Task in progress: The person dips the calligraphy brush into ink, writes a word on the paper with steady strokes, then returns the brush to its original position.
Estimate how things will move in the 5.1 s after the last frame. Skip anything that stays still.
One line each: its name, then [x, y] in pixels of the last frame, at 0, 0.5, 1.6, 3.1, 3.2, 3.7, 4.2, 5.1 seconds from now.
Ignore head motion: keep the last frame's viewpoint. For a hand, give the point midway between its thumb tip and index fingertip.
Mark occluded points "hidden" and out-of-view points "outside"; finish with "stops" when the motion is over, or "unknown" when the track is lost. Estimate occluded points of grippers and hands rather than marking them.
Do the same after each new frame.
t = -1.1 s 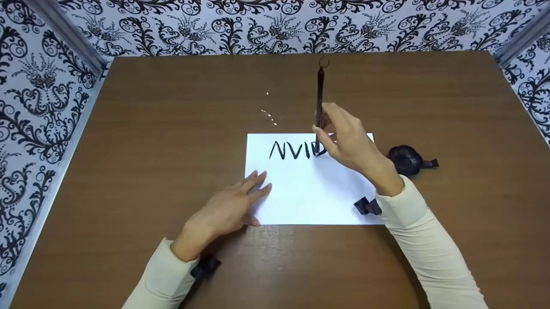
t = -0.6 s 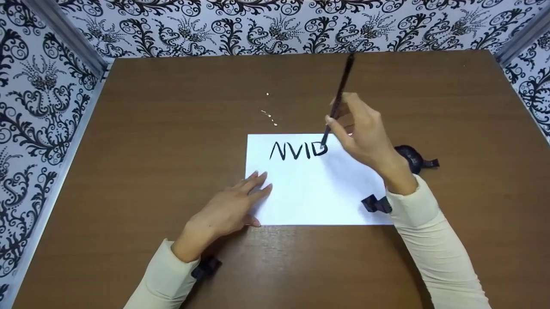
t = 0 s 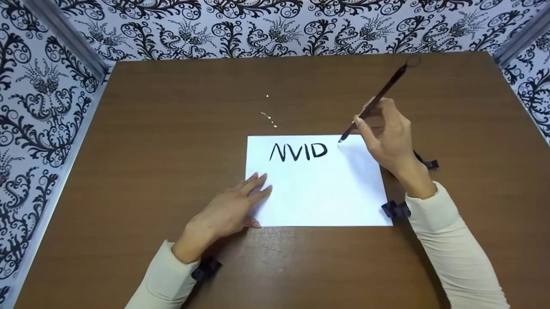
dark wooden calligraphy brush: [373, 104] [368, 104] [358, 109] [373, 102] [372, 103] [364, 108] [358, 112] [373, 105]
right hand: [362, 115] [357, 116] [350, 121] [365, 113] [364, 113] [357, 119] [352, 124] [364, 115]

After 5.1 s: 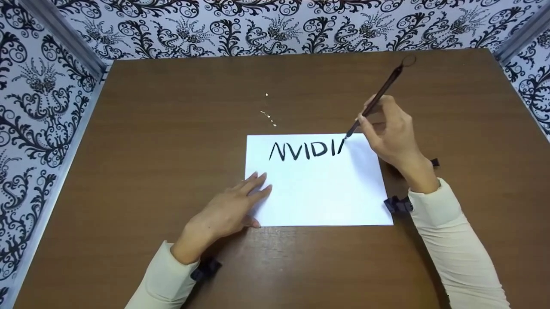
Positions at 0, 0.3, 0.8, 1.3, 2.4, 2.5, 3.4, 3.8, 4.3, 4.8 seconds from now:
dark wooden calligraphy brush: [373, 103] [371, 104] [370, 104] [367, 107] [375, 101] [376, 101] [377, 100] [417, 85] [467, 100] [433, 133]
right hand: [364, 113] [364, 113] [362, 117] [363, 120] [367, 112] [368, 111] [369, 113] [405, 91] [471, 89] [436, 119]

